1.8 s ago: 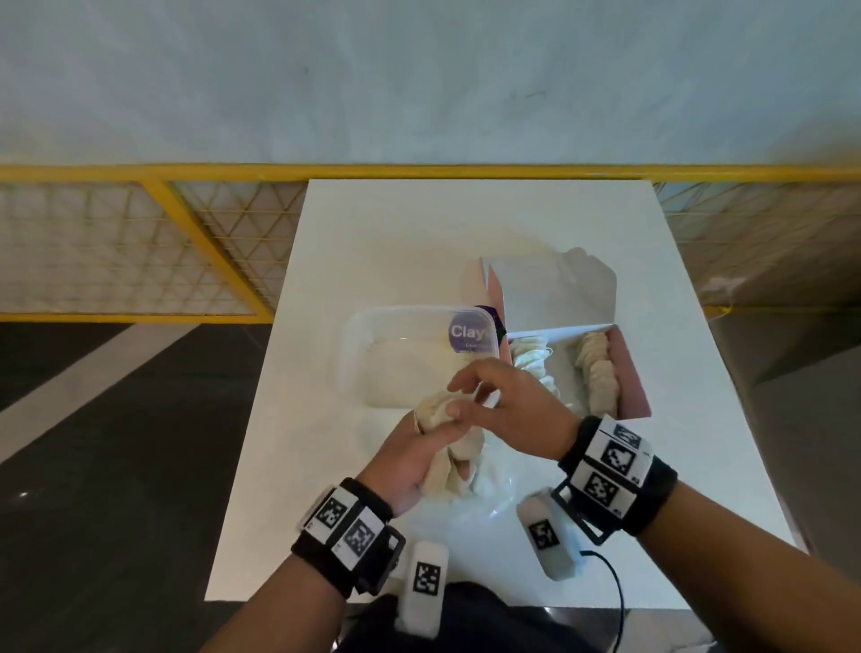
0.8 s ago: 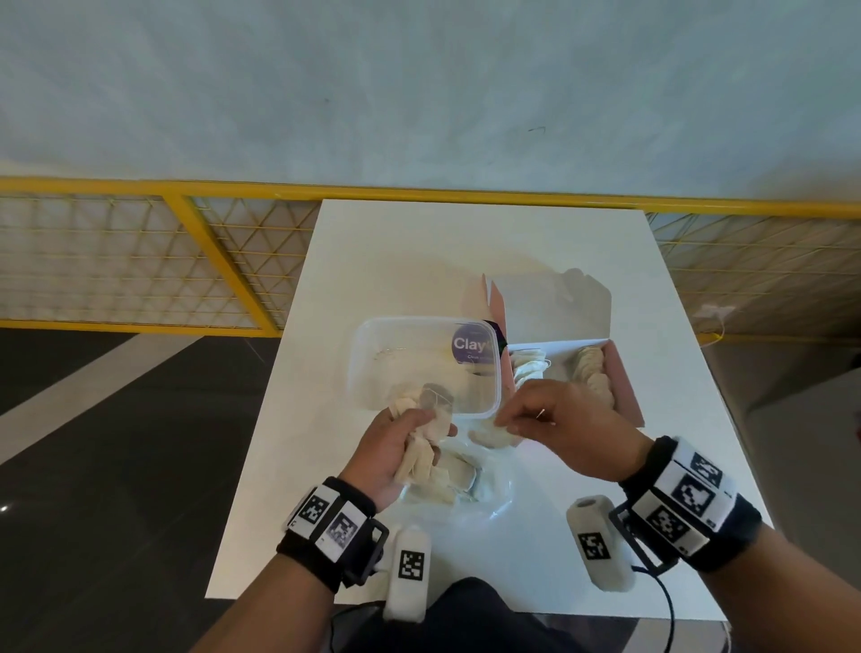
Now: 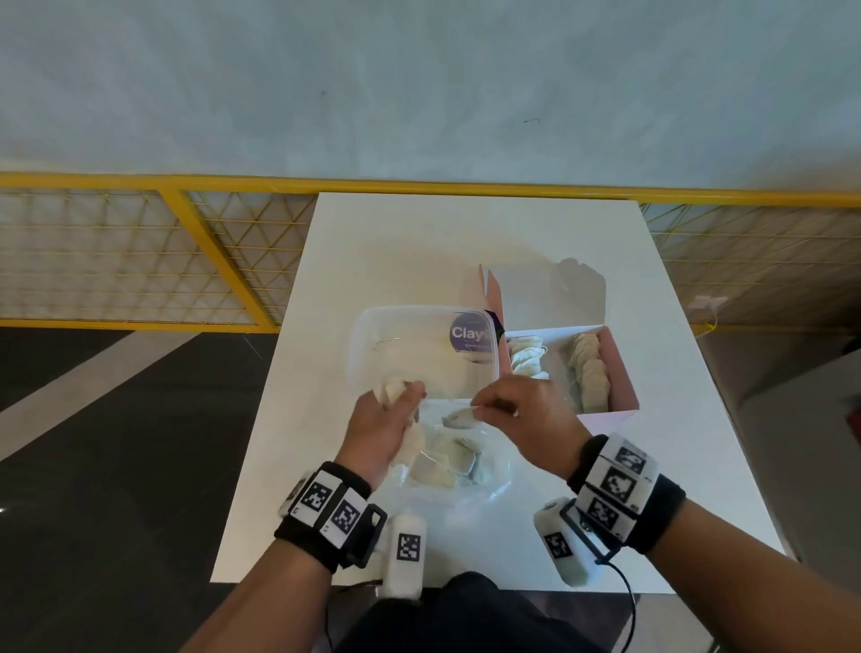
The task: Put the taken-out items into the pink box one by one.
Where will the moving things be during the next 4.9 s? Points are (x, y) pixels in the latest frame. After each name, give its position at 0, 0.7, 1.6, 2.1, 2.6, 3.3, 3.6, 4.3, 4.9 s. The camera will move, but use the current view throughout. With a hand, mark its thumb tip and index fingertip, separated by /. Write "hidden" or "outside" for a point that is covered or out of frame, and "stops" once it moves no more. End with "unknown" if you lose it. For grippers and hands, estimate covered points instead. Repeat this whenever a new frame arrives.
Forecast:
bunch of cream tea bags: (401, 417) (425, 428) (447, 431) (445, 424) (462, 442) (466, 443) (450, 434) (455, 450) (458, 423)
cream tea bag: (460, 419) (481, 430) (491, 448) (494, 431) (473, 426) (473, 427) (490, 399) (482, 424) (475, 447)
left hand: (420, 385)/(424, 398) (460, 422)/(464, 408) (485, 445)/(484, 438) (475, 433)/(483, 439) (483, 465)/(482, 478) (484, 463)/(492, 468) (467, 443)/(478, 438) (478, 432)/(475, 464) (466, 419)/(473, 423)
right hand: (477, 409)/(473, 409) (497, 420)/(502, 416) (488, 422)/(482, 400) (498, 403)/(502, 407) (475, 416)/(478, 412) (477, 422)/(478, 420) (506, 386)/(507, 387) (481, 440)/(482, 447) (486, 431)/(479, 425)

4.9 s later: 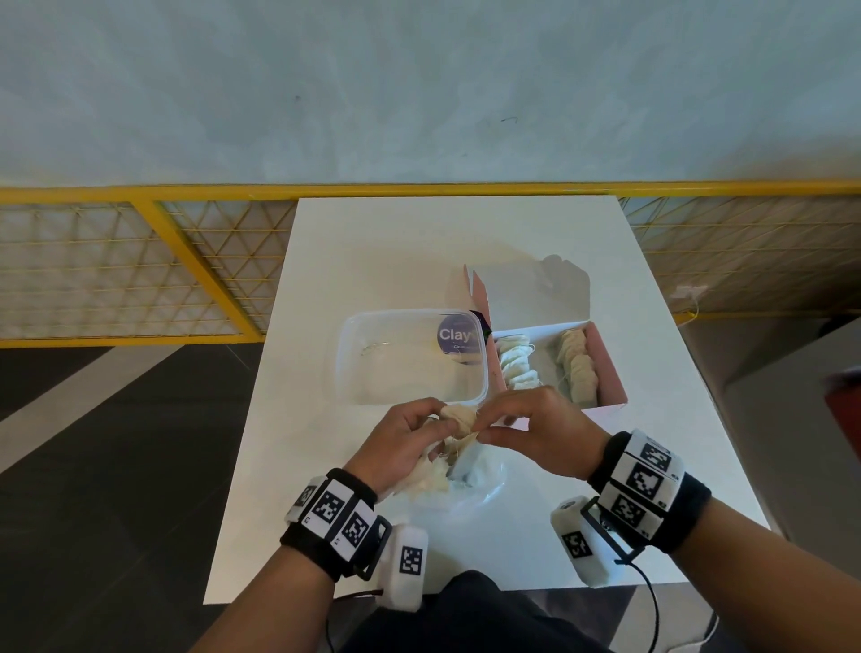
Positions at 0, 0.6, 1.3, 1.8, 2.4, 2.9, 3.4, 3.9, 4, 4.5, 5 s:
bunch of cream tea bags: (449, 428) (432, 406) (442, 433) (427, 434) (433, 416) (428, 408) (432, 397) (466, 379) (498, 383) (513, 396) (522, 402)
cream tea bag: (467, 451) (486, 427) (467, 431) (488, 405) (467, 422) (468, 412) (484, 406) (566, 385) (560, 390) (557, 379) (571, 376)
left hand: (457, 423)/(464, 427) (424, 393)/(426, 418) (455, 410)/(463, 410) (422, 401)/(440, 394) (457, 429)/(446, 414) (467, 416)/(436, 406) (466, 402)/(440, 394) (486, 383)/(469, 379) (493, 388)/(476, 385) (521, 416)/(511, 379) (529, 402)/(511, 418)
right hand: (477, 435)/(470, 429) (502, 418)/(499, 416) (473, 402)/(470, 402) (495, 390)/(487, 373) (479, 405)/(476, 402) (477, 398)/(473, 399) (498, 404)/(500, 396) (587, 373)/(590, 366) (574, 380)/(578, 373) (574, 369)/(578, 360) (591, 365)/(590, 354)

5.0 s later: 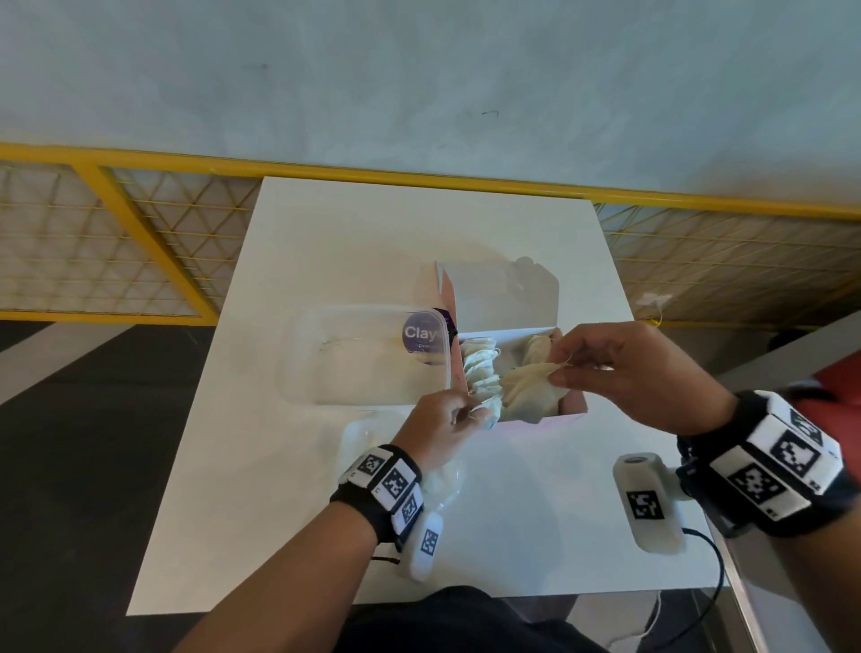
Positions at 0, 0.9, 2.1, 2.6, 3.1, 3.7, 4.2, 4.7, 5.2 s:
cream tea bag: (530, 392) (478, 445) (552, 397) (549, 403) (548, 401) hidden hidden (555, 405) (555, 405)
tangled bunch of tea bags with strings: (407, 471) (407, 471) (407, 471) (407, 471) (407, 471) (407, 471) (407, 471) (407, 471) (382, 467)
left hand: (488, 411)/(469, 426) (476, 423)/(463, 440) (479, 417)/(485, 415) (478, 418)/(480, 428) (477, 417)/(479, 429) (476, 418)/(481, 431) (477, 419)/(479, 430) (388, 370)/(395, 374) (372, 478)/(373, 449)
right hand: (550, 381)/(550, 369) (477, 426)/(470, 423) (560, 383)/(548, 383) (561, 386)/(540, 359) (564, 389)/(549, 387) (547, 397)/(543, 400) (561, 397)/(540, 385) (594, 348)/(591, 329) (391, 479)/(398, 444)

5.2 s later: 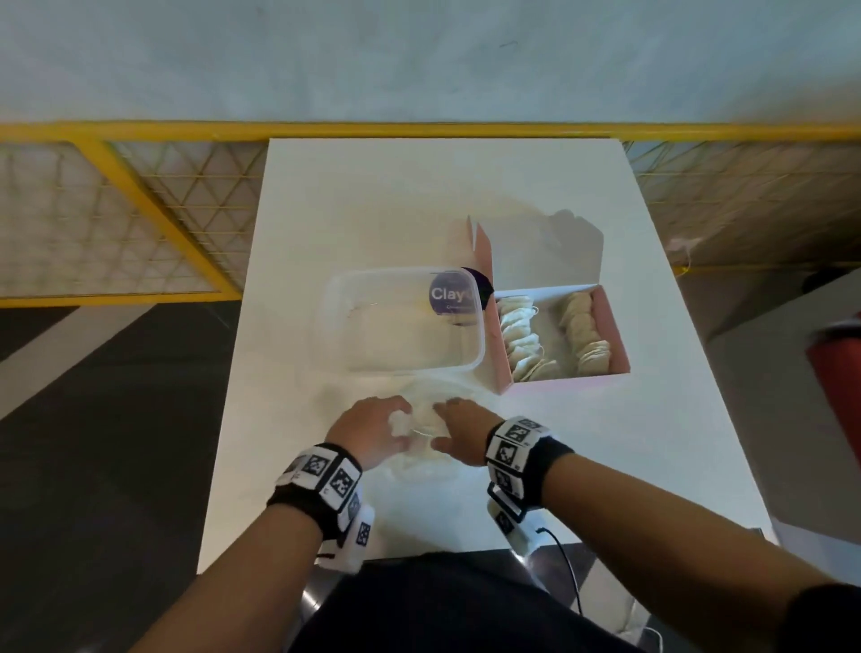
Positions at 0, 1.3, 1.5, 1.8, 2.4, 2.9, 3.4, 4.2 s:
tangled bunch of tea bags with strings: (422, 429) (450, 417) (464, 414) (471, 405) (446, 376) (460, 383) (497, 406) (461, 375)
left hand: (415, 441)/(412, 413) (399, 461)/(406, 382) (406, 462)/(408, 380) (426, 432)/(419, 379) (429, 355)/(454, 347) (463, 352)/(478, 347) (500, 380)/(514, 383) (457, 371)/(463, 331)
right hand: (433, 441)/(436, 407) (445, 432)/(444, 411) (462, 422)/(449, 404) (476, 404)/(457, 386) (457, 374)/(428, 349) (453, 412)/(452, 317) (485, 365)/(481, 313) (529, 361)/(544, 367)

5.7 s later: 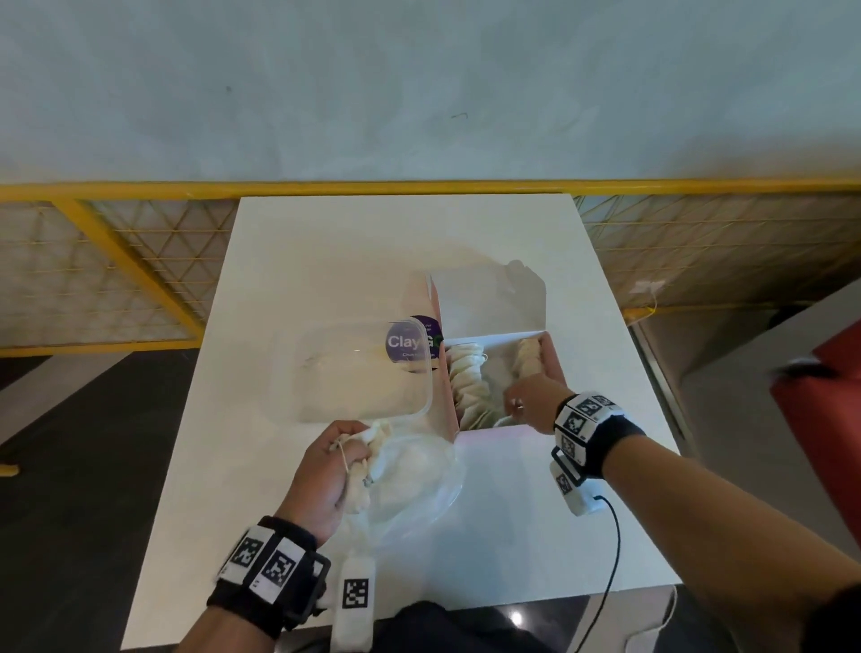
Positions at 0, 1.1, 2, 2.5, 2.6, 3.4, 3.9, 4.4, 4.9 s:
tangled bunch of tea bags with strings: (363, 464) (380, 446) (373, 456) (369, 448) (369, 450) (396, 467) (395, 485) (392, 477) (368, 460)
cream tea bag: hidden hidden hidden (428, 414) (426, 423) (435, 423) (427, 444) (438, 424) (449, 422)
left hand: (367, 453)/(370, 438) (383, 426)/(384, 414) (381, 424)/(380, 418) (376, 434)/(383, 404) (377, 438)/(384, 406) (406, 463)/(420, 420) (413, 465)/(420, 432) (403, 468)/(418, 427) (384, 422)/(381, 406)
right hand: (518, 406)/(506, 410) (418, 455)/(402, 421) (405, 428)/(398, 425) (432, 407)/(430, 414) (432, 417)/(430, 429) (448, 421)/(455, 422) (444, 424)/(448, 425) (453, 405)/(452, 415) (466, 401)/(464, 401)

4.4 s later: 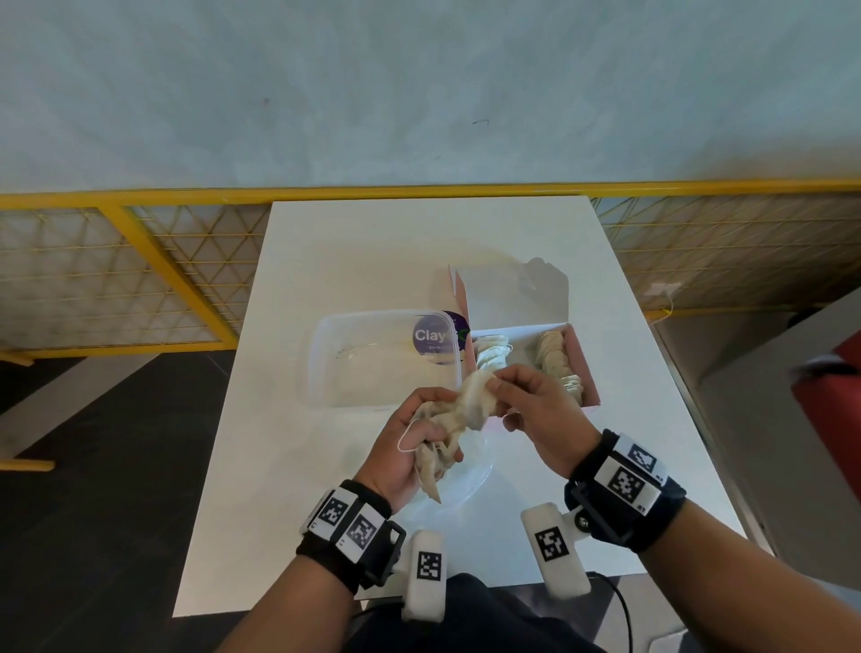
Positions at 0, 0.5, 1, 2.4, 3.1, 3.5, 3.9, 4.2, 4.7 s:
tangled bunch of tea bags with strings: (435, 447) (411, 432) (415, 425) (417, 431) (425, 447) (426, 453) (429, 458) stops
cream tea bag: (475, 400) (489, 394) (452, 421) (456, 424) (459, 413) (466, 414) (570, 325) (561, 355) (557, 354)
left hand: (445, 439)/(458, 402) (425, 398)/(422, 383) (422, 380)/(425, 378) (429, 391)/(436, 400) (447, 415)/(450, 396) (453, 407)/(455, 398) (454, 417)/(451, 406) (462, 421)/(458, 414) (446, 420)/(450, 415)
right hand: (489, 383)/(488, 391) (505, 375)/(503, 374) (463, 413)/(472, 411) (461, 401)/(461, 400) (465, 391)/(463, 359) (476, 398)/(474, 400) (580, 323)/(578, 323) (567, 346)/(564, 345) (557, 341)/(551, 341)

